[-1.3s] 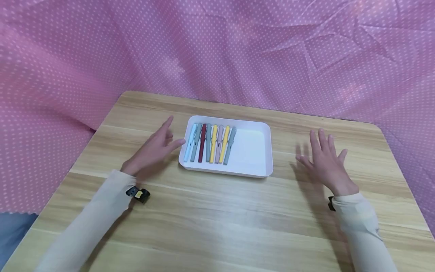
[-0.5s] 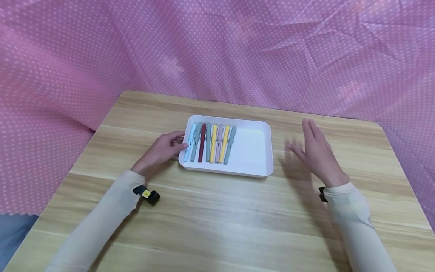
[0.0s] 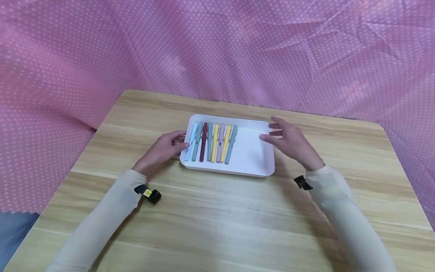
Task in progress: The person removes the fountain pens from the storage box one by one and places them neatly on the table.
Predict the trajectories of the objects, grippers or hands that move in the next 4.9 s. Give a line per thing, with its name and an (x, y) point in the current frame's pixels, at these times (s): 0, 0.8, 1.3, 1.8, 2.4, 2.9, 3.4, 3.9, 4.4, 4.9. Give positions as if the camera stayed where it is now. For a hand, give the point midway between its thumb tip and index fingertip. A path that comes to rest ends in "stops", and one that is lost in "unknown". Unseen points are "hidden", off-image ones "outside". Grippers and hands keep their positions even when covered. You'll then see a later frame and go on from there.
grey-green fountain pen: (231, 144) (231, 144) (231, 144) (231, 144) (234, 144) (236, 144) (238, 142) (245, 135) (262, 128) (286, 130)
right hand: (263, 126) (237, 139) (231, 143) (229, 144) (230, 145) (232, 143) (233, 142) (240, 134) (257, 127) (281, 130)

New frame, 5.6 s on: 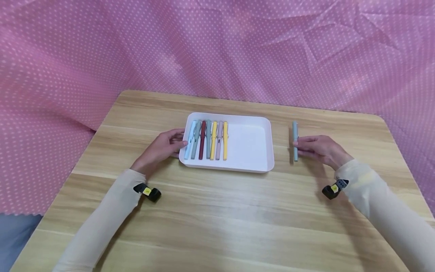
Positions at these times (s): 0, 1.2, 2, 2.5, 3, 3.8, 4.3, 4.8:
grey-green fountain pen: (296, 141) (290, 150) (292, 152) (288, 148) stops
right hand: (292, 142) (289, 150) (292, 152) (308, 142) (300, 122) (248, 120) (227, 127) (224, 138)

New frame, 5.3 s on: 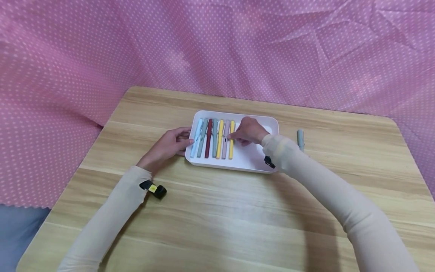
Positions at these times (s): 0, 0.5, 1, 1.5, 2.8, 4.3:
yellow fountain pen: (232, 140) (234, 139) (235, 138) (237, 134) (261, 116) (322, 139)
right hand: (228, 139) (231, 137) (232, 135) (232, 133) (258, 116) (318, 138)

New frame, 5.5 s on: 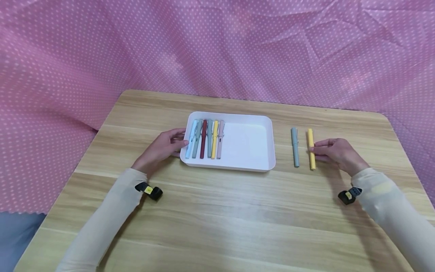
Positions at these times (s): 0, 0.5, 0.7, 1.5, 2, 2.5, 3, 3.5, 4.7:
right hand: (307, 148) (307, 147) (306, 147) (309, 148) (321, 150) (326, 146) (322, 132) (304, 120) (237, 119)

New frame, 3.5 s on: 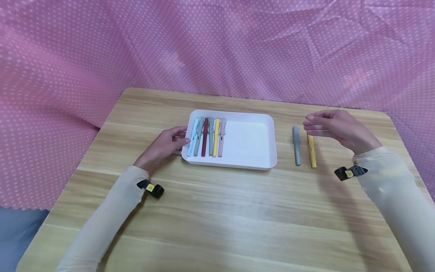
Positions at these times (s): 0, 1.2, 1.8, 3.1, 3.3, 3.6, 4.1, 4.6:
pale pink fountain pen: (222, 138) (222, 138) (222, 138) (227, 137) (229, 137) (229, 136) stops
right hand: (306, 118) (238, 117) (224, 132) (223, 135) (224, 134) (224, 133) stops

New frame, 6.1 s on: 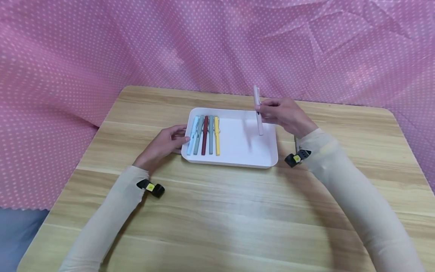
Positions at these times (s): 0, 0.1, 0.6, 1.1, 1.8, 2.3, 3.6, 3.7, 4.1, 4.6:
pale pink fountain pen: (258, 110) (262, 111) (288, 112) (314, 120) (330, 135) (328, 144) (326, 148) stops
right hand: (253, 108) (257, 108) (283, 109) (311, 117) (327, 132) (324, 141) (321, 145) (321, 145) (322, 144) (333, 142)

